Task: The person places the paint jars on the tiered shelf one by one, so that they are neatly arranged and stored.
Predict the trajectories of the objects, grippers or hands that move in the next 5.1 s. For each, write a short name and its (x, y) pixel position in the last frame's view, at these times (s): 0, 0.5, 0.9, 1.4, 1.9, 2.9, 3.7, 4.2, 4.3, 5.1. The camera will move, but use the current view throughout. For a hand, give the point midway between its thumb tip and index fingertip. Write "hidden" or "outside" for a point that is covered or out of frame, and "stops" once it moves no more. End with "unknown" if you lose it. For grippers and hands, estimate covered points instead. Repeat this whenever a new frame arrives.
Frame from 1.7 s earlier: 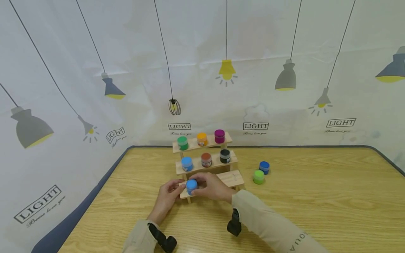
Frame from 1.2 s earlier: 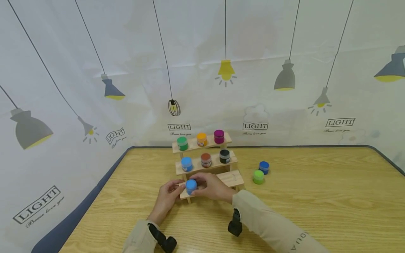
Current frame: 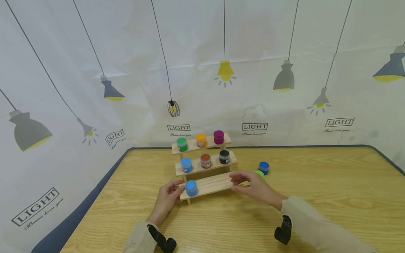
lime green paint jar: (258, 176) (258, 176) (258, 176) (258, 176) (258, 177) (257, 178) (256, 176) (249, 175) (246, 177) (221, 182)
right hand: (230, 179) (247, 171) (255, 166) (254, 167) (253, 171) (253, 173) (253, 171) (245, 171) (242, 172) (218, 177)

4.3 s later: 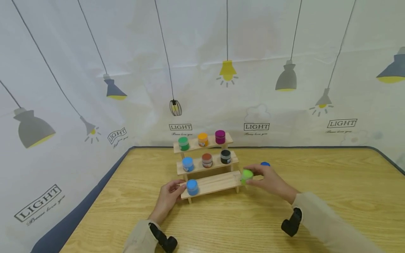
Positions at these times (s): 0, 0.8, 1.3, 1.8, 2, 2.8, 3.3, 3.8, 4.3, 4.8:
lime green paint jar: (247, 176) (222, 181) (213, 183) stops
right hand: (243, 172) (219, 177) (211, 178) (210, 179) (210, 179) (210, 178) (219, 178) (236, 176) (253, 167) (261, 161)

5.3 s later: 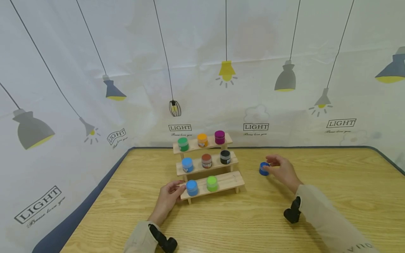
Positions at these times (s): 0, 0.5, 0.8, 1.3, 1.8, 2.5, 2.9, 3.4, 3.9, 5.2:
dark blue paint jar: (264, 169) (264, 169) (264, 169) (264, 169) (262, 170) (252, 177) (242, 177) (235, 177) stops
right hand: (262, 160) (260, 162) (258, 164) (259, 165) (257, 166) (247, 173) (238, 173) (231, 173) stops

